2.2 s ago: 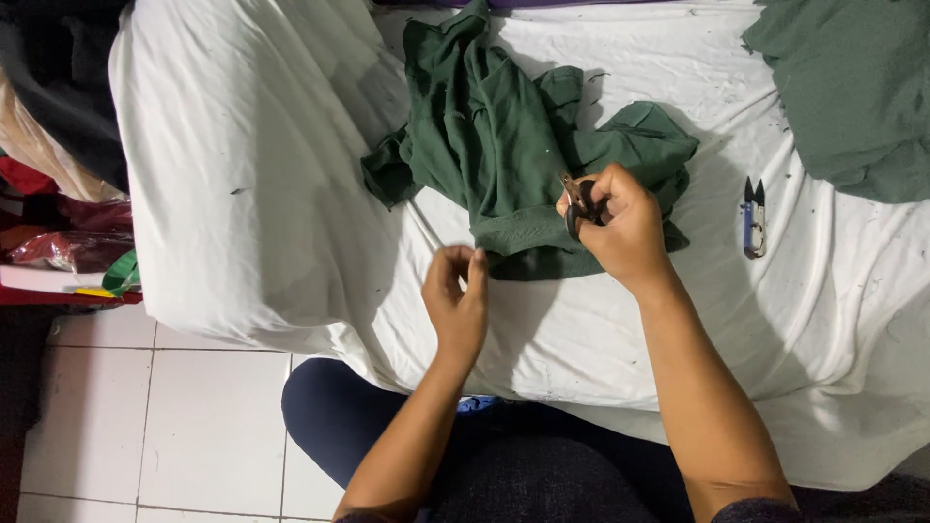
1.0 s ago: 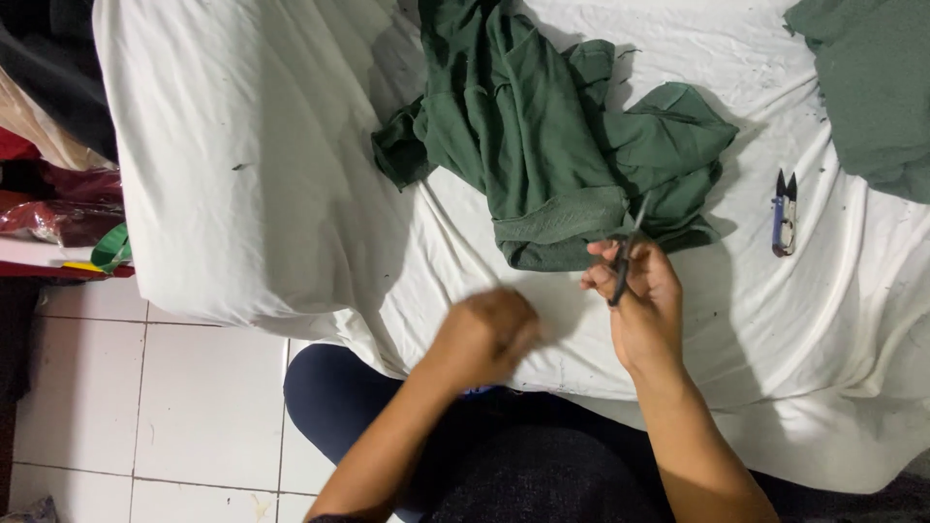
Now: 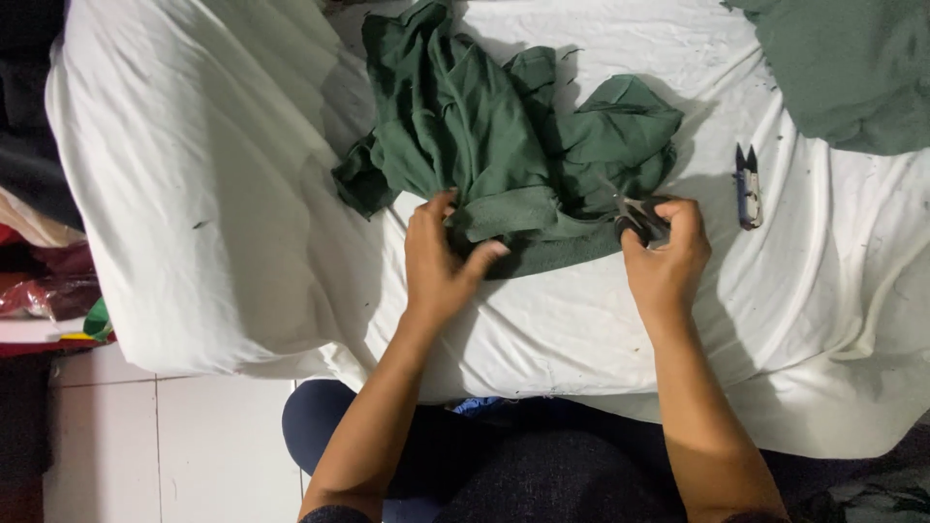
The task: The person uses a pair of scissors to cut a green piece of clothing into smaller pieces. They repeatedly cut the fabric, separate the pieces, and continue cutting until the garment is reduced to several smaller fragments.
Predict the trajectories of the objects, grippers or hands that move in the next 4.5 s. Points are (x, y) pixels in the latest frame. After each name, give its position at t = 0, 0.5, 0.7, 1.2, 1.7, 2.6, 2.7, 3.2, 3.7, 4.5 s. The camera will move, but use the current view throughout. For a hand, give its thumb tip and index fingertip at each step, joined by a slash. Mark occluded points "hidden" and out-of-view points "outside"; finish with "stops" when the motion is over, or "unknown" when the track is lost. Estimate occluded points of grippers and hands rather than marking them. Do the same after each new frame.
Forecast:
crumpled dark green garment: (501, 148) (501, 147) (501, 150) (504, 149) (503, 147) (518, 142) (519, 143) (524, 146) stops
black-handled scissors: (634, 215) (591, 243) (567, 228) (629, 234) (633, 242) (601, 303) (600, 303) (585, 306) (585, 298) (638, 243)
left hand: (494, 239)/(452, 195) (458, 243)/(456, 211) (463, 244)/(459, 212) (554, 250)/(566, 206) (575, 238)/(572, 231) (585, 245)/(579, 241) (582, 244)/(576, 244) (569, 245)/(565, 251) (568, 244)/(562, 252) (538, 258)/(525, 226)
right hand: (636, 226)/(658, 216) (590, 250)/(616, 241) (583, 237)/(592, 229) (598, 238)/(625, 237) (599, 251)/(628, 251) (594, 315)/(591, 330) (593, 315)/(588, 332) (585, 312)/(574, 332) (589, 299)/(576, 322) (628, 241)/(662, 254)

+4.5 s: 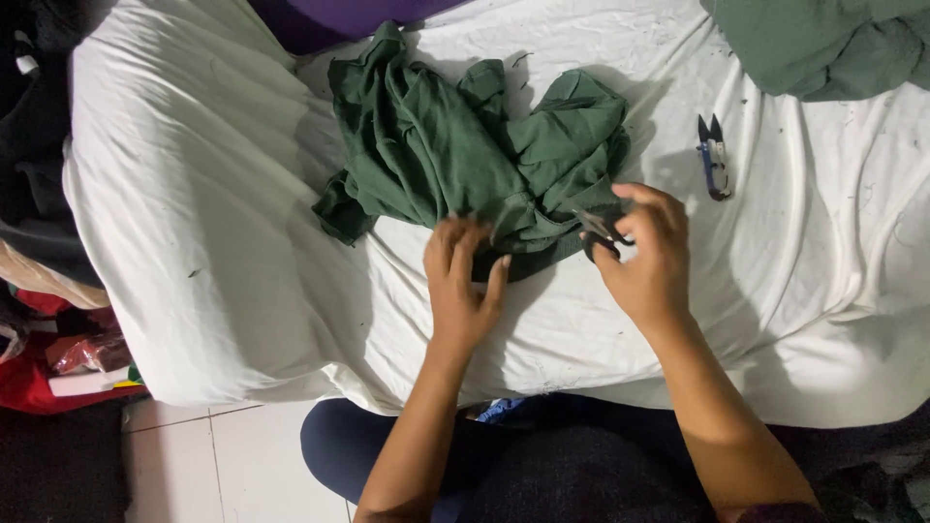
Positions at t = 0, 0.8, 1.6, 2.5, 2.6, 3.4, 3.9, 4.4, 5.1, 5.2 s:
crumpled dark green garment: (477, 160) (473, 181) (468, 178) (452, 179) (452, 178) (454, 176) (446, 178) stops
black-handled scissors: (600, 230) (578, 280) (560, 172) (448, 206) (449, 199) (472, 194) (497, 207) (468, 240) (495, 186) (488, 193)
left hand: (507, 258)/(488, 230) (403, 286)/(398, 284) (427, 247)/(407, 233) (382, 268)/(385, 264) (381, 269)/(385, 265) (414, 215)/(407, 210) (384, 219)/(391, 219) (390, 224)/(394, 210) (388, 222)/(385, 217) (379, 232)/(376, 232)
right hand: (593, 229)/(623, 237) (566, 277)/(591, 287) (566, 182)/(580, 169) (465, 208)/(470, 200) (468, 205)/(470, 196) (465, 209)/(492, 196) (482, 233)/(508, 226) (453, 259)/(474, 249) (476, 199)/(499, 201) (480, 204)/(500, 202)

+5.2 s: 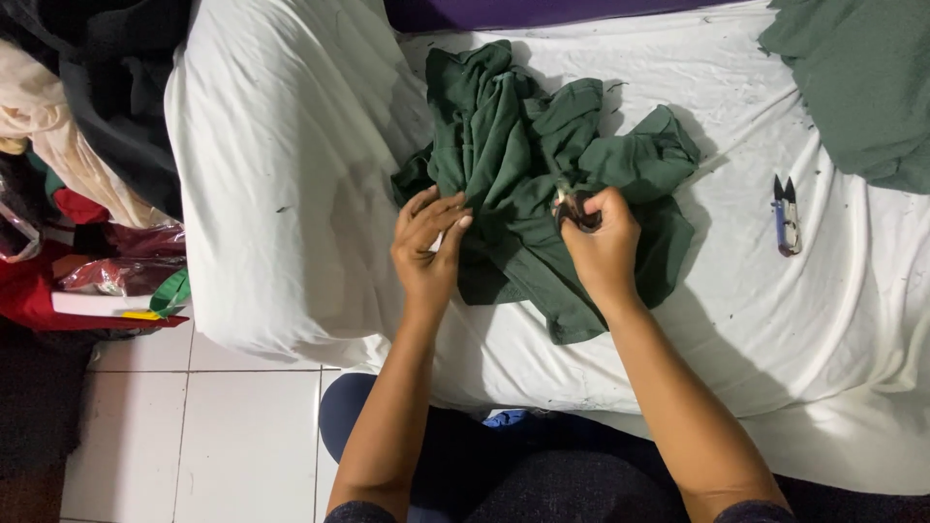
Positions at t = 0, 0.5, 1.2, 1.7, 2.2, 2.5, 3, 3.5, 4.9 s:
crumpled dark green garment: (541, 186) (540, 182) (540, 185) (549, 186) (554, 184) (551, 187) (581, 182) (574, 192) (547, 177)
black-handled scissors: (570, 205) (548, 208) (607, 225) (575, 396) (679, 249) (652, 187) (821, 153) (774, 165) (708, 216)
left hand: (472, 216)/(471, 215) (522, 269)/(524, 262) (501, 247)/(502, 220) (547, 219)/(544, 202) (536, 228)/(536, 235) (587, 429)/(564, 413) (540, 313)/(552, 305) (420, 296)/(432, 287) (450, 262)/(450, 221)
right hand: (558, 213)/(580, 215) (553, 211)/(565, 209) (585, 245)/(614, 241) (558, 401)/(571, 384) (646, 255)/(670, 264) (641, 198)/(674, 199) (774, 168)/(826, 170) (755, 178)/(788, 190) (685, 225)/(716, 232)

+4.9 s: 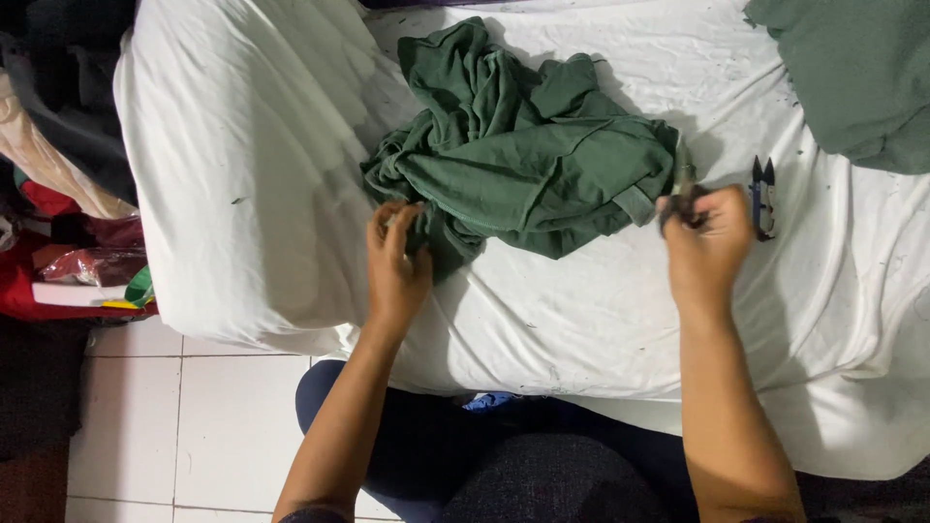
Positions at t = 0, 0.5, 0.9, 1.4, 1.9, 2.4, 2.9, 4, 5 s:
crumpled dark green garment: (516, 157) (522, 155) (551, 166) (553, 172) (528, 177) (524, 187) (522, 195) (520, 201) (515, 209)
black-handled scissors: (683, 196) (689, 207) (845, 193) (818, 252) (663, 287) (633, 351) (629, 298) (600, 339) (583, 321)
left hand: (420, 245)/(416, 205) (369, 247)/(390, 219) (421, 237)/(413, 204) (410, 219)/(412, 212) (489, 314)/(485, 299) (482, 359)/(479, 366) (466, 395)/(463, 388) (470, 307)/(509, 271) (447, 318)/(484, 282)
right hand: (660, 205)/(690, 213) (674, 208)/(702, 204) (804, 192)/(812, 179) (761, 261)/(811, 240) (660, 306)/(686, 300) (630, 369)/(649, 356) (613, 297)/(644, 297) (589, 346)/(620, 348) (570, 323)/(598, 330)

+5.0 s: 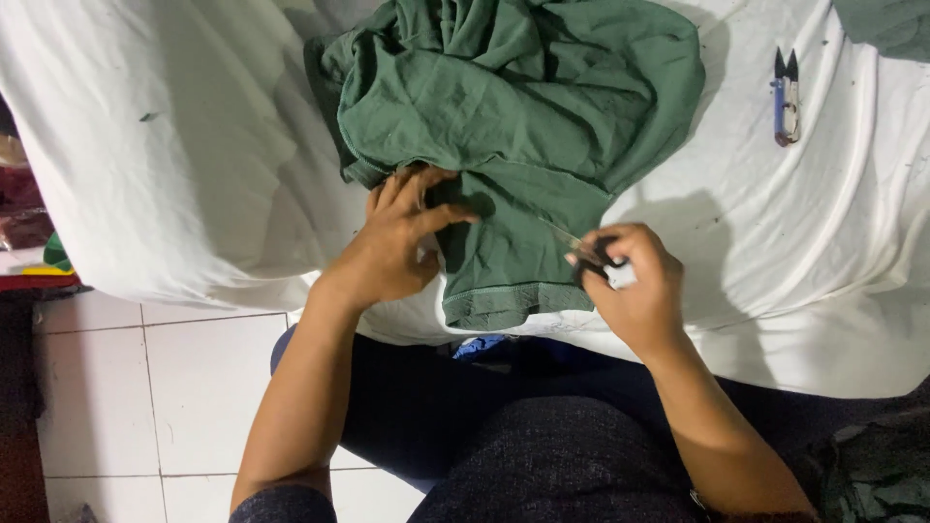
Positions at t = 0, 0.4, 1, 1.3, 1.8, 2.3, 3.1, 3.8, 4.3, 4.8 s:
crumpled dark green garment: (506, 123) (503, 121) (502, 119) (502, 110) (505, 96) (507, 92) (508, 89) (505, 88) (505, 112) (503, 116)
black-handled scissors: (587, 253) (574, 209) (549, 318) (584, 302) (639, 199) (645, 185) (642, 175) (643, 171) (710, 162) (602, 109)
left hand: (432, 260)/(473, 215) (447, 263)/(488, 245) (476, 225)/(485, 222) (468, 255)/(502, 250) (484, 196)/(477, 167) (447, 159)/(459, 167) (434, 182)/(440, 139) (428, 155)/(433, 161) (497, 266)/(503, 215) (532, 240)/(543, 191)
right hand: (572, 256)/(605, 261) (566, 220)/(595, 224) (551, 304)/(570, 312) (573, 291)/(595, 299) (601, 208)/(630, 221) (600, 190)/(632, 204) (613, 172)/(647, 190) (616, 174)/(648, 190) (676, 154)/(709, 175) (603, 123)/(633, 123)

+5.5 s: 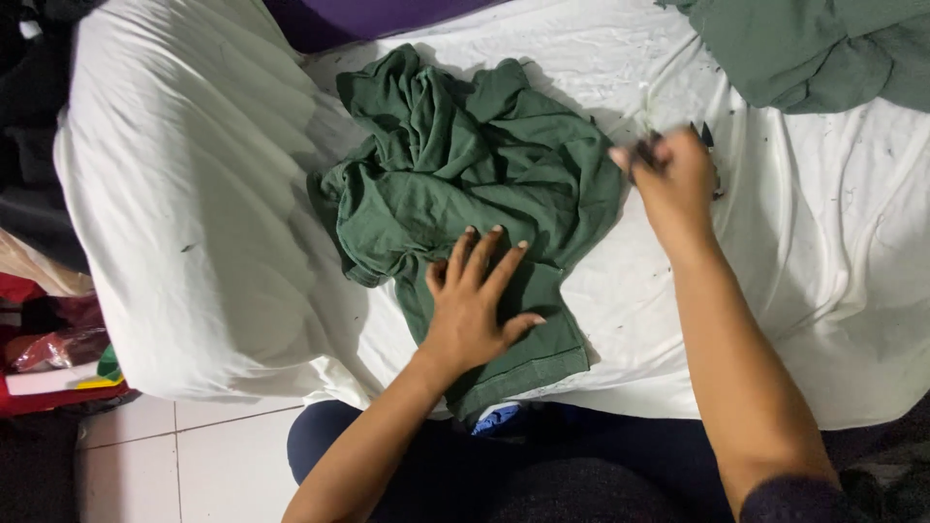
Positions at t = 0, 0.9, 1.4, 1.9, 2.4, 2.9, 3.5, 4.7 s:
crumpled dark green garment: (468, 211) (497, 197) (489, 148) (472, 162) (476, 188) (480, 190) (471, 192) (478, 186)
black-handled scissors: (647, 145) (666, 172) (648, 127) (647, 203) (664, 261) (591, 261) (612, 312) (616, 277)
left hand: (539, 315)/(521, 242) (339, 217)/(331, 182) (354, 165)/(337, 134) (310, 214)/(302, 181) (329, 275)/(324, 236) (390, 280)/(398, 278) (354, 273)/(372, 259) (504, 287)/(505, 291)
right hand: (603, 159)/(640, 168) (627, 194)/(677, 178) (652, 142)/(670, 140) (653, 208)/(674, 207) (647, 268)/(682, 278) (596, 266)/(611, 266) (590, 322)/(620, 320) (600, 284)/(630, 291)

